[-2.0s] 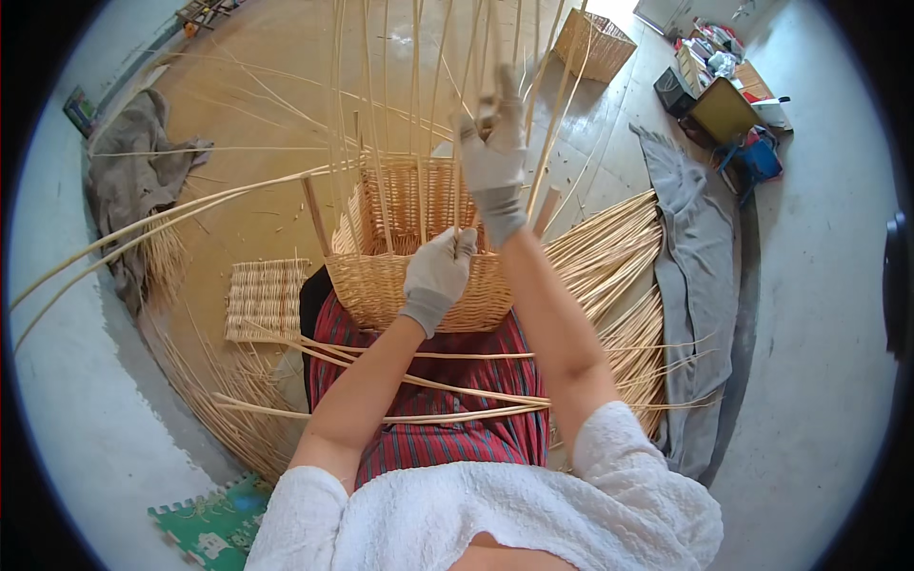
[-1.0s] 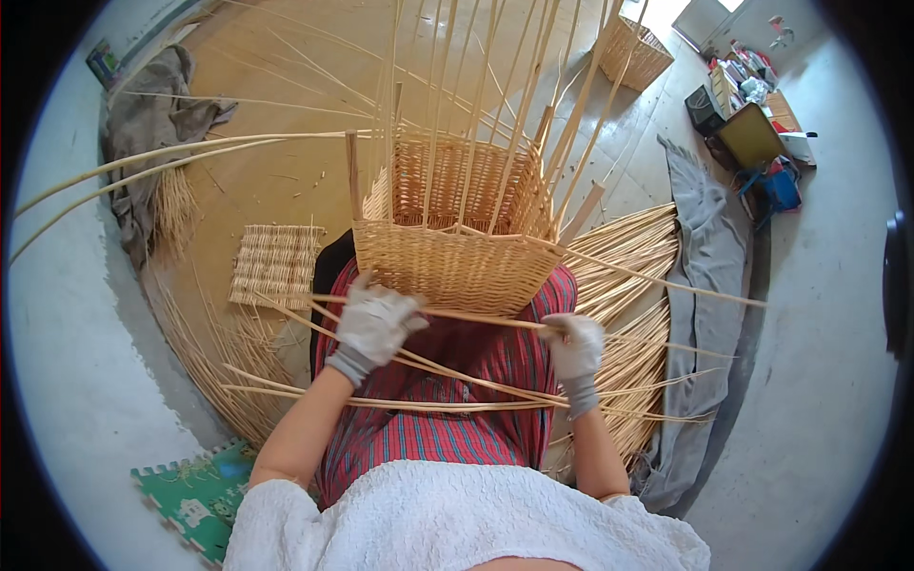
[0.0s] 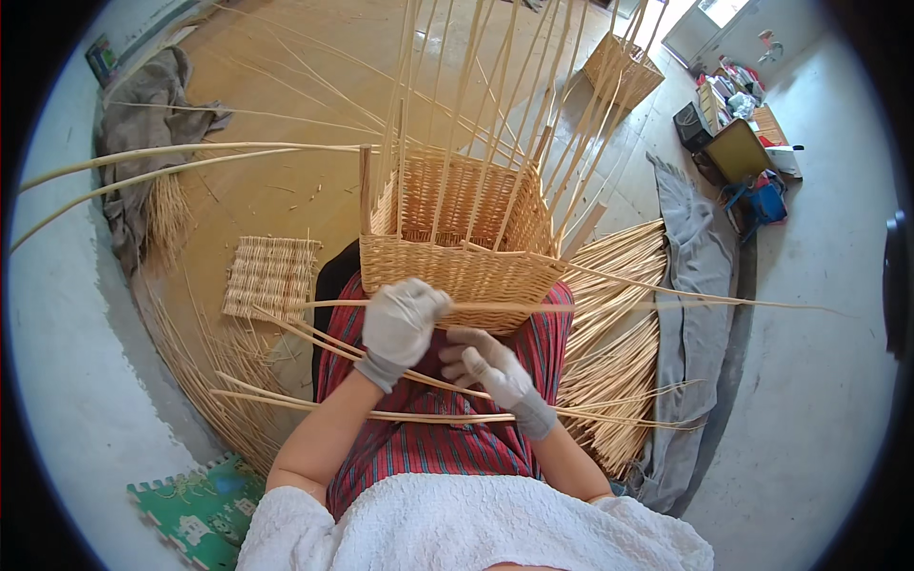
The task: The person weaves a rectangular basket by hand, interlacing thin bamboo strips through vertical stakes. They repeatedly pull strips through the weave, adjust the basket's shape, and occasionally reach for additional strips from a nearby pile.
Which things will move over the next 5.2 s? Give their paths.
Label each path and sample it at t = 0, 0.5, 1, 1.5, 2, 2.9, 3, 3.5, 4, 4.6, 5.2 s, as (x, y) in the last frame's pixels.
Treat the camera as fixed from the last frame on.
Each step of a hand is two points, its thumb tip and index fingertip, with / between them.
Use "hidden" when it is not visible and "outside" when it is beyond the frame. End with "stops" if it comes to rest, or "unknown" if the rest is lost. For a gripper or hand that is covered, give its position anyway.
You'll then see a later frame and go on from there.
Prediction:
rectangular woven basket with long upright stakes: (460, 243) (462, 246) (464, 242) (457, 238) (462, 242) (489, 246) (488, 243) (476, 239) (470, 244) (470, 241) (459, 238)
thin bamboo strip: (664, 291) (664, 291) (664, 291) (664, 291) (664, 291) (671, 270) (668, 266) (428, 291) (591, 161) hidden hidden
thin bamboo strip: (500, 307) (633, 300) (655, 299) (541, 134) (600, 299) (654, 303) stops
left hand: (435, 312)/(446, 302) (422, 264)/(416, 230) (487, 248)/(477, 234) (485, 237)/(469, 256) (493, 233)/(479, 245) (540, 263)/(533, 223) (551, 282)/(569, 233) (560, 266)/(543, 219) (610, 188)/(595, 155) (426, 254)/(424, 229) (418, 257)/(421, 237)
right hand: (469, 349)/(461, 337) (615, 290)/(616, 283) (587, 281)/(591, 276) (563, 170)/(591, 125) (597, 284)/(600, 276) (656, 265)/(665, 254) (650, 265)/(663, 253) (497, 286)/(509, 253) (533, 245)/(553, 246) (446, 263)/(487, 205) (446, 305)/(460, 250)

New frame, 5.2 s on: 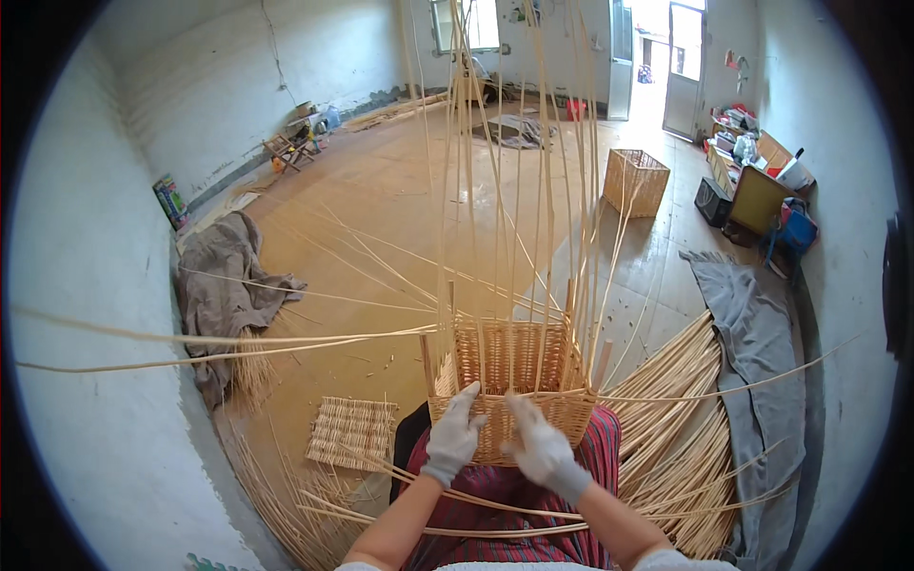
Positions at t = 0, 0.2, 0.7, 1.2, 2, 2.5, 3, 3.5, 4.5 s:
thin bamboo strip: (507, 507) (506, 506) (526, 486) (613, 453) (605, 415) (590, 422) (576, 433) stops
thin bamboo strip: (507, 510) (506, 509) (526, 488) (533, 479) (533, 479) (533, 479) (521, 477) (639, 400) (643, 391)
left hand: (480, 407)/(481, 391) (500, 446)/(502, 428) (488, 480)/(485, 472) (490, 458)/(496, 451) (464, 405)/(458, 387) (474, 411)/(463, 386) (454, 440)/(461, 433) (468, 406)/(460, 385) (512, 393)/(512, 397)
right hand: (506, 442)/(513, 398) (519, 518)/(518, 495) (534, 493)/(535, 476) (552, 455)/(553, 437) (593, 411)/(601, 410) (600, 422)/(607, 418) (525, 472)/(515, 472) (639, 400)/(648, 394) (620, 394)/(626, 388)

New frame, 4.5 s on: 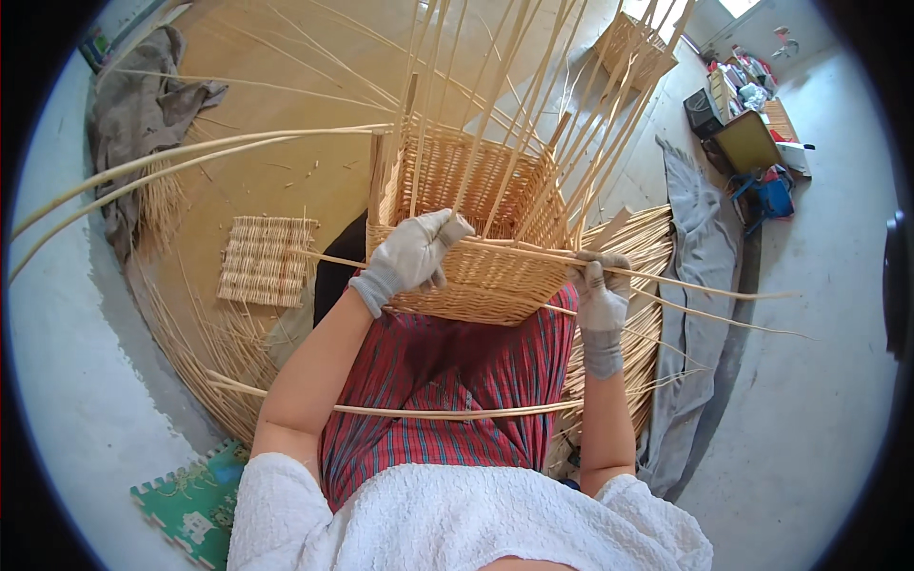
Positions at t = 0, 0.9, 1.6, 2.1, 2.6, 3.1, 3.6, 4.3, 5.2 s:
rectangular woven basket with long upright stakes: (474, 231) (478, 230) (463, 229) (464, 230) (492, 241) (453, 237) (458, 230) (467, 224) (465, 224)
thin bamboo strip: (557, 308) (557, 308) (557, 308) (557, 308) (557, 308) (557, 308) (557, 308) (495, 325) (557, 308)
thin bamboo strip: (621, 271) (588, 285) (575, 194) (619, 279) (645, 292) (545, 104) (703, 269) (686, 291) (686, 291)
left hand: (467, 233)/(463, 237) (406, 242)/(394, 201) (463, 229)/(452, 234) (465, 225)/(455, 231) (470, 192)/(473, 192) (515, 210)/(502, 221) (529, 228)/(509, 227) (394, 307)/(396, 293) (388, 246)/(382, 207)
right hand: (594, 265)/(602, 260) (592, 277)/(590, 281) (559, 188)/(572, 164) (602, 261)/(579, 262) (627, 277)/(627, 273) (543, 121)/(607, 87) (628, 274)/(615, 260) (484, 315)/(480, 308) (559, 304)/(563, 303)

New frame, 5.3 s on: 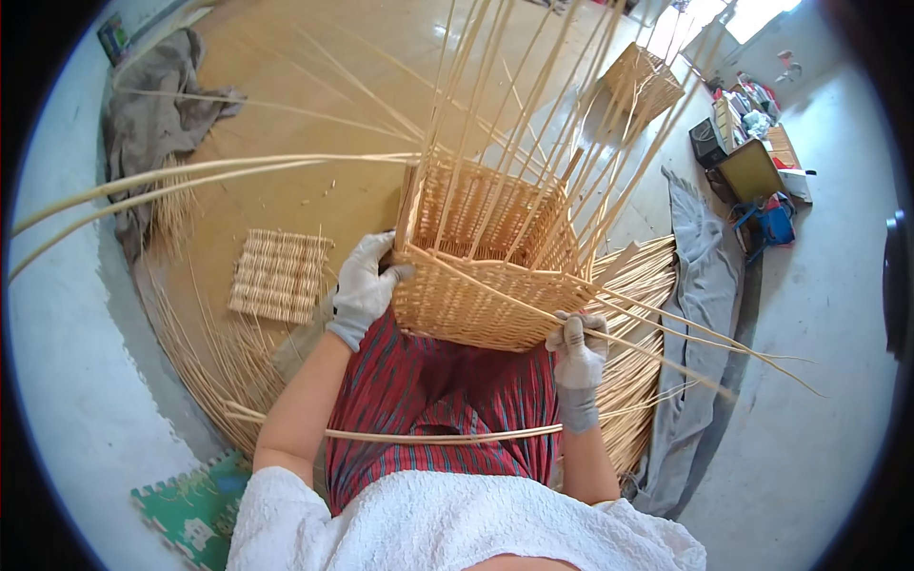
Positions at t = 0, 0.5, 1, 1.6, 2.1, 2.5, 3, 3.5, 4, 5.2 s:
thin bamboo strip: (578, 328) (627, 302) (465, 23) (691, 269) (567, 111) (663, 320) (689, 331) (673, 322) stops
thin bamboo strip: (457, 437) (457, 437) (457, 437) (457, 437) (457, 437) (457, 437) (457, 437) (457, 437) (486, 365) (455, 473)
left hand: (407, 270)/(404, 234) (458, 272)/(451, 268) (442, 242)/(433, 255) (459, 238)/(451, 233) (509, 253)/(497, 263) (526, 243)/(517, 246) (563, 259)/(553, 263) (571, 267)/(560, 268) (400, 360)/(402, 346) (397, 263)/(387, 232)
right hand: (574, 317)/(577, 318) (582, 285)/(587, 284) (511, 195)/(525, 171) (568, 268)/(549, 269) (555, 185)/(579, 136) (612, 288)/(598, 283) (657, 311)/(668, 309) (506, 399)/(508, 368) (545, 376)/(545, 360) (349, 398)/(339, 369)

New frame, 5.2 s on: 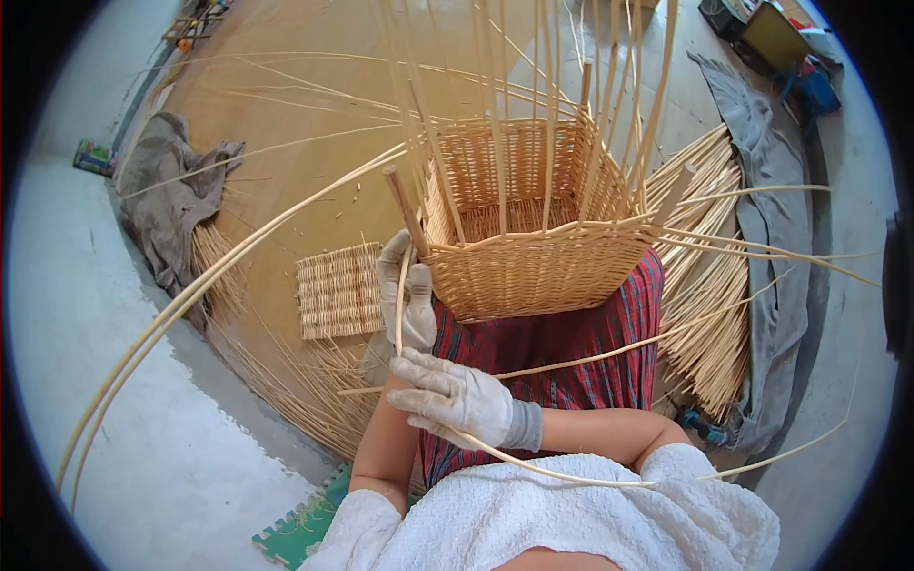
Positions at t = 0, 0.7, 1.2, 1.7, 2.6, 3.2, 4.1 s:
thin bamboo strip: (536, 468) (542, 450) (615, 257) (414, 104) (701, 205) (757, 217) (757, 217)
left hand: (422, 270)/(406, 237) (373, 193)/(425, 223) (449, 231)/(436, 227) (452, 231)/(435, 230) (519, 209)/(514, 196) (514, 215)/(498, 211) (587, 236)/(579, 227)
right hand: (416, 418)/(395, 397) (434, 372)/(441, 371) (539, 239)/(557, 221) (466, 161)/(472, 81) (627, 198)/(635, 187) (650, 227)/(650, 210) (623, 217)/(619, 198)

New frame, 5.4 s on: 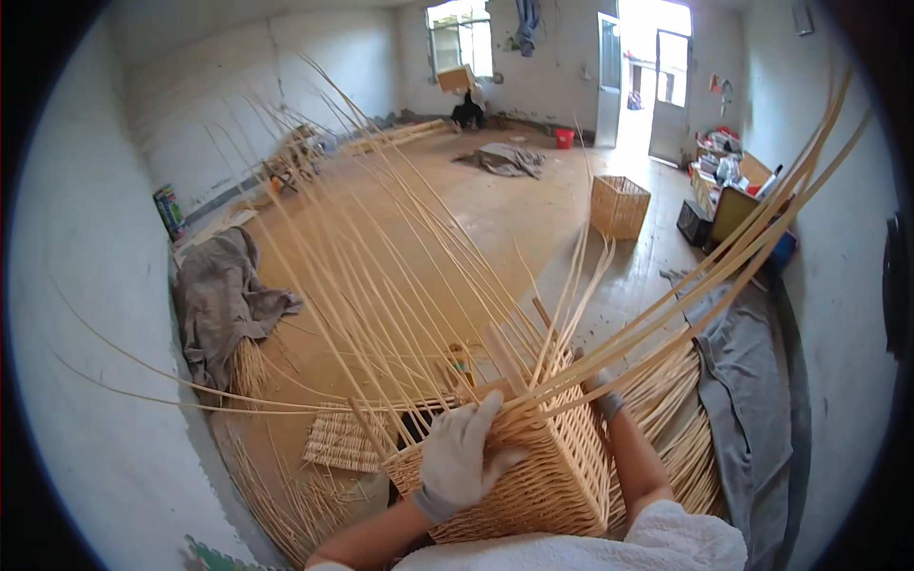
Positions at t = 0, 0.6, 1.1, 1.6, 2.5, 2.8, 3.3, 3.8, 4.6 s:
rectangular woven basket with long upright stakes: (507, 457) (595, 388) (491, 386) (484, 423) (481, 415) stops
left hand: (524, 463)/(499, 414) (619, 461)/(652, 419) (440, 377)/(427, 357) (443, 437)/(438, 409) (511, 483)/(511, 476) (498, 487)/(501, 471) (516, 494)/(524, 479) (537, 492)/(544, 477) (532, 490)/(539, 474)
right hand: (578, 353)/(574, 356) (700, 377)/(676, 366) (553, 364)/(562, 354) (666, 478)/(673, 467) (587, 476)/(589, 470) (585, 470)/(589, 466) (578, 479)/(564, 442) (486, 472)/(434, 427) (494, 464)/(455, 425)

